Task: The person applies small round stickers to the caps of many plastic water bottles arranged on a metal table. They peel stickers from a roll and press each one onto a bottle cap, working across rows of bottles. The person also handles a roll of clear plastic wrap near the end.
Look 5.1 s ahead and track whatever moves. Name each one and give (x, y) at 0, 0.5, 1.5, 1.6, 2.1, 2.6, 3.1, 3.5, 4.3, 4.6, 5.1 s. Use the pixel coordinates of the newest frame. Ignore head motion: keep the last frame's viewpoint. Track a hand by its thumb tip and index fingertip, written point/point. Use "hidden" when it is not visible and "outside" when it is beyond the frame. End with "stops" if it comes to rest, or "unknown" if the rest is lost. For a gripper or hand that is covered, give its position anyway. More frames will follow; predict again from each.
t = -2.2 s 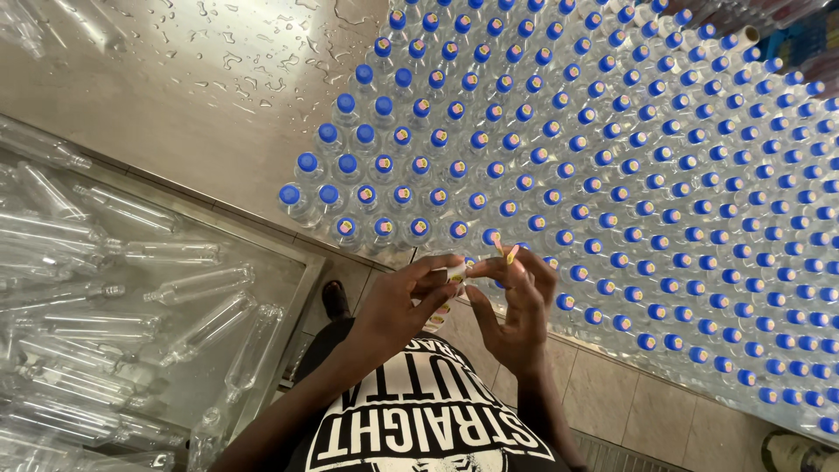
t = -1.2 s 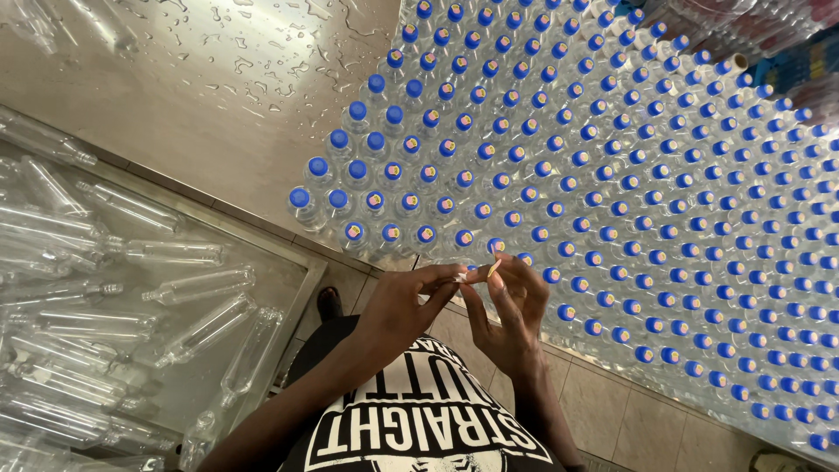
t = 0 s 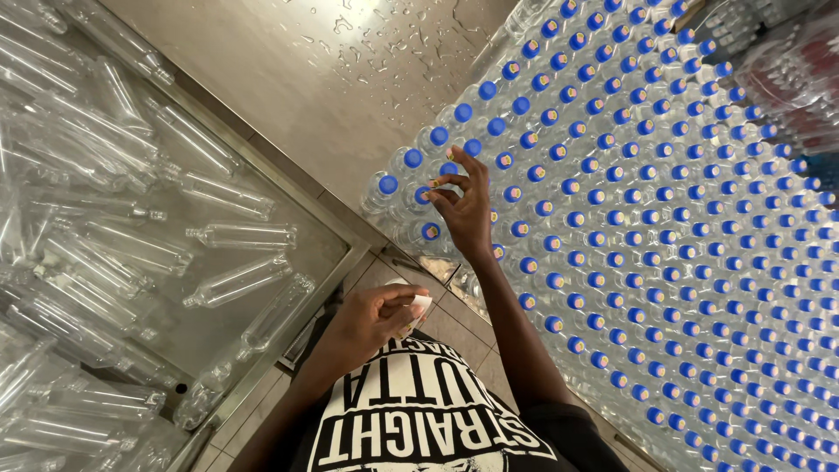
small round sticker: (434, 182) (442, 178) (459, 170) (459, 173) (451, 172) stops
small round sticker: (450, 153) (435, 158) (486, 138) (482, 139) (477, 139) (478, 140) stops
left hand: (418, 310)/(426, 290) (422, 301)/(429, 281) (422, 303)/(428, 282) (423, 303)/(429, 281) (422, 301)/(427, 281) (424, 301)/(431, 282) (424, 298)/(431, 283) stops
right hand: (430, 193)/(456, 149) (426, 193)/(435, 157) (469, 171)/(505, 129) (466, 172)/(502, 127) (460, 171)/(486, 127) (450, 166)/(468, 127) (451, 159)/(472, 116) (492, 146)/(510, 120) (486, 146)/(506, 120) stops

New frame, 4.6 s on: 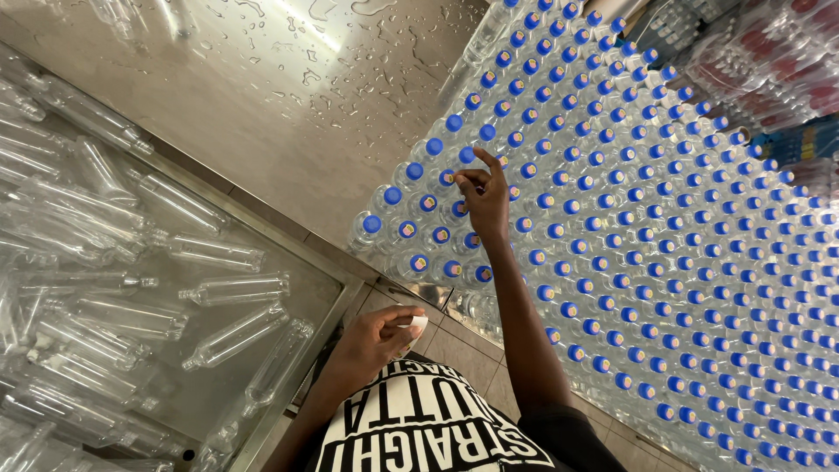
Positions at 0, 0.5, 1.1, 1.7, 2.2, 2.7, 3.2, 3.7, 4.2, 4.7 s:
small round sticker: hidden hidden hidden hidden (461, 150) (465, 147) (480, 154) (472, 153) stops
right hand: (459, 177)/(474, 151) (458, 175)/(473, 149) (462, 173)/(474, 152) (456, 176)/(470, 151) (448, 174)/(459, 149) (451, 173)/(463, 147) (485, 154)/(476, 154) (481, 152)/(471, 152) (480, 155)/(474, 151) (471, 148)/(471, 149)

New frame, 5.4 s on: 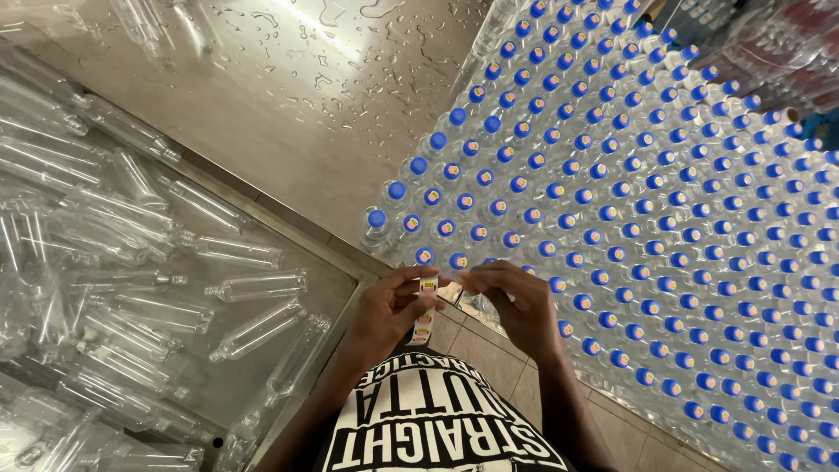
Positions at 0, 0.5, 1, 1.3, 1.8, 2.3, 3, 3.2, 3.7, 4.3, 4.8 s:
white sticker backing strip: (427, 291) (462, 307) (517, 322) (548, 327) (534, 302) (498, 259) (443, 259) (438, 268) (423, 249) (407, 239) (427, 227)
small round sticker: (429, 285) (465, 303) (521, 321) (550, 326) (538, 299) (507, 257) (498, 116) (497, 119) stops
left hand: (437, 302)/(439, 269) (463, 312)/(471, 294) (514, 325)/(524, 305) (538, 332)/(548, 310) (527, 305)/(538, 285) (499, 273)/(505, 248) (443, 269)/(455, 260) (438, 269)/(449, 259) (427, 265)/(432, 224) (411, 249)/(411, 192) (420, 238)/(434, 202)
right hand: (467, 283)/(459, 275) (479, 311)/(475, 304) (530, 326)/(532, 325) (556, 332)/(561, 329) (544, 301)/(546, 300) (509, 263)/(514, 263) (501, 116)/(501, 121) (499, 116)/(499, 120) (493, 114)/(497, 119) (491, 122)/(493, 117) (432, 226)/(428, 215)

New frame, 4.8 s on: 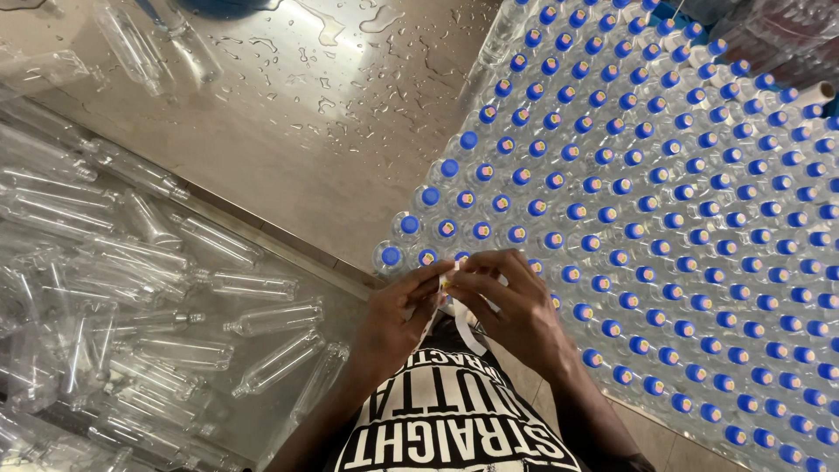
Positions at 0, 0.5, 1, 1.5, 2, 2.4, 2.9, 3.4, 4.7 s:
white sticker backing strip: (448, 288) (465, 295) (482, 303) (484, 294) (485, 290) (485, 294) (481, 283) (475, 278) (484, 284)
left hand: (441, 298)/(454, 259) (458, 310)/(468, 293) (484, 313)/(490, 294) (482, 307)/(488, 282) (483, 306)/(491, 264) (484, 305)/(486, 257) (480, 293)/(491, 264) (481, 298)/(490, 280) (493, 319)/(499, 285)
right hand: (454, 289)/(450, 279) (469, 315)/(469, 301) (493, 309)/(492, 301) (494, 304)/(488, 301) (495, 284)/(492, 284) (509, 286)/(509, 284) (489, 295)/(504, 284) (494, 297)/(509, 289) (501, 305)/(553, 274)

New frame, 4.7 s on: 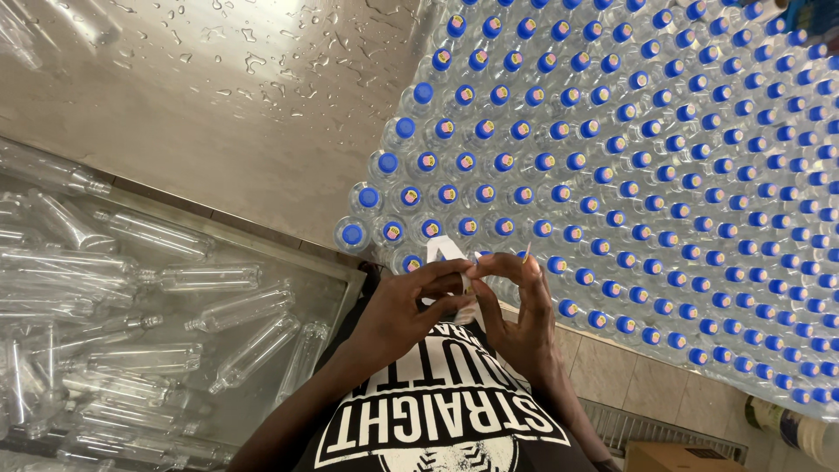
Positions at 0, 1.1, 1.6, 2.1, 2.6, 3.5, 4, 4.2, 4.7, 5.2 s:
white sticker backing strip: (454, 264) (465, 279) (468, 275) (462, 267) (462, 279) (461, 279) (459, 277) (460, 278) (460, 276) (451, 280)
small round sticker: hidden hidden hidden (461, 272) (463, 282) (462, 279) (462, 279) (463, 279) (463, 277) (469, 246)
small round sticker: (528, 250) (529, 252) (512, 267) (530, 245) (512, 263) (488, 256) (480, 257) (479, 256) (483, 251) (510, 199)
left hand: (466, 300)/(470, 261) (459, 285)/(466, 259) (464, 294)/(470, 263) (461, 289)/(464, 241) (459, 285)/(465, 261) (458, 284)/(464, 264) (452, 284)/(465, 264) (457, 285)/(467, 266) (459, 282)/(464, 265) (451, 289)/(451, 267)
right hand: (473, 282)/(526, 250) (472, 286)/(533, 247) (478, 273)/(514, 266) (482, 285)/(541, 244) (474, 287)/(515, 263) (470, 287)/(491, 261) (466, 286)/(479, 262) (468, 283)/(478, 259) (466, 281)/(481, 256) (467, 241)/(505, 201)

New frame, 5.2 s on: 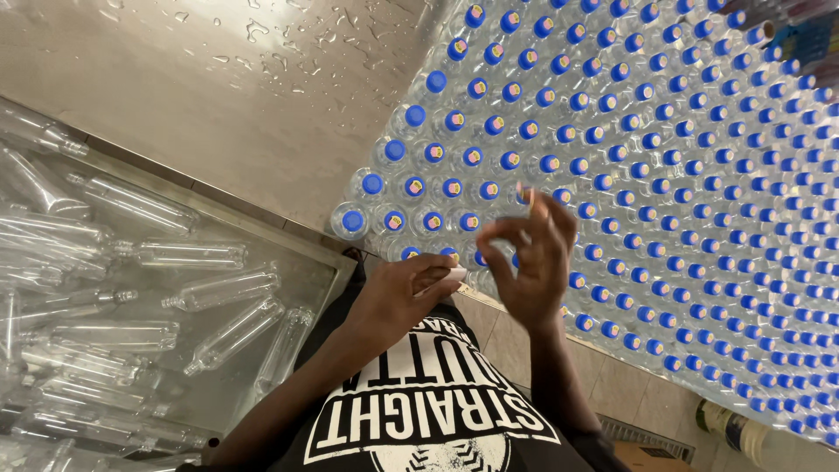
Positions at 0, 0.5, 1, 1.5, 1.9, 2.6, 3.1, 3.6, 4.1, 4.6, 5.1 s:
white sticker backing strip: (456, 273) (409, 280) (409, 277) (412, 274) (410, 273) (407, 270) (408, 274) stops
small round sticker: (480, 240) (437, 80) (433, 79) stops
small round sticker: hidden (442, 63) (436, 65) (438, 57) (435, 50) (426, 99) (414, 113) stops
small round sticker: (527, 195) (470, 13) (464, 10) (443, 20) (448, 12) (452, 45) (436, 70) (426, 62) (424, 55) (425, 76) (396, 151)
left hand: (456, 282)/(456, 260) (406, 296)/(413, 273) (409, 294)/(414, 272) (412, 292)/(416, 266) stops
right hand: (477, 235)/(525, 196) (440, 73)/(472, 11) (438, 73)/(460, 13) (439, 72)/(440, 21) (431, 70)/(447, 14) (438, 90)/(468, 28) (423, 109)/(447, 50) (418, 112)/(427, 61) (412, 109)/(421, 54) (427, 96)/(437, 52) (404, 149)/(407, 110)

